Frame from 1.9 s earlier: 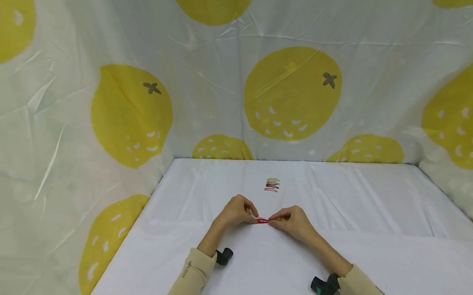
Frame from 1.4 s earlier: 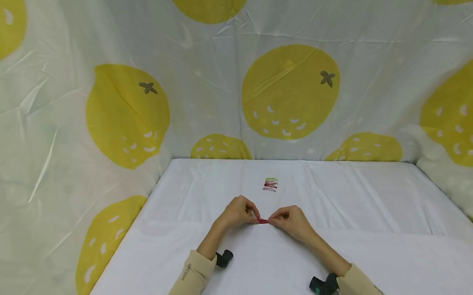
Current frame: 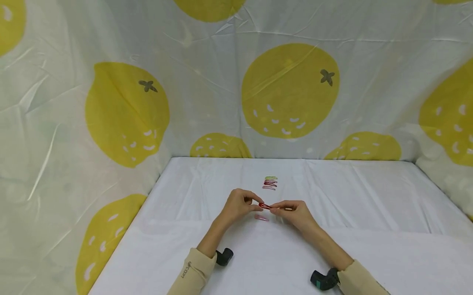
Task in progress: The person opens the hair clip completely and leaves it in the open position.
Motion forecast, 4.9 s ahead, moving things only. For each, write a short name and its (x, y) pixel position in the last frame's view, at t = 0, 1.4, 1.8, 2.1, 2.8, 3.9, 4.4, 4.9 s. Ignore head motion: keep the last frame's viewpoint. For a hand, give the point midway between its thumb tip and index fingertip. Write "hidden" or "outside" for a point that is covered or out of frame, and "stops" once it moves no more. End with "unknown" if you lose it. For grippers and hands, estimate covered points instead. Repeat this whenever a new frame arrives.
red snap hair clip: (265, 206) (267, 208) (266, 209) (267, 209) (267, 203) (269, 203) (267, 202) (268, 193)
left hand: (259, 208) (258, 211) (258, 212) (259, 211) (261, 205) (259, 207) (257, 203) (258, 192)
right hand: (267, 209) (268, 210) (268, 212) (268, 211) (269, 207) (272, 204) (269, 206) (271, 195)

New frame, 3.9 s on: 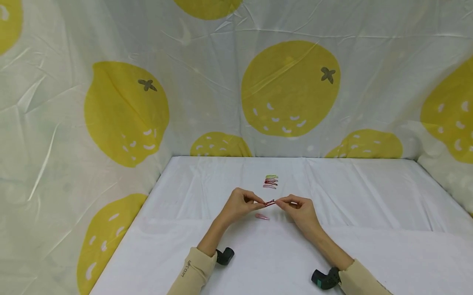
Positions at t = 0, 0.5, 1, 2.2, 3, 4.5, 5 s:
red snap hair clip: (269, 202) (267, 201) (269, 192) stops
left hand: (260, 206) (257, 202) (258, 191) (256, 187) (249, 220) (252, 217) (254, 211)
right hand: (272, 204) (270, 205) (271, 194) (269, 190) (264, 219) (262, 220) (263, 214)

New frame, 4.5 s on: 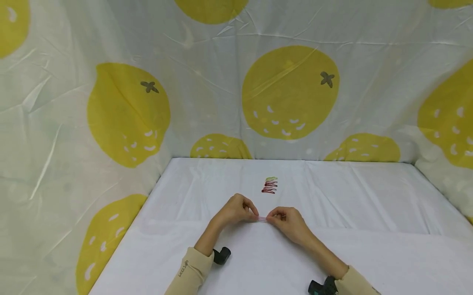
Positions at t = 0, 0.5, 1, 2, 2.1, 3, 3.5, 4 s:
pink snap hair clip: (262, 219) (262, 210) stops

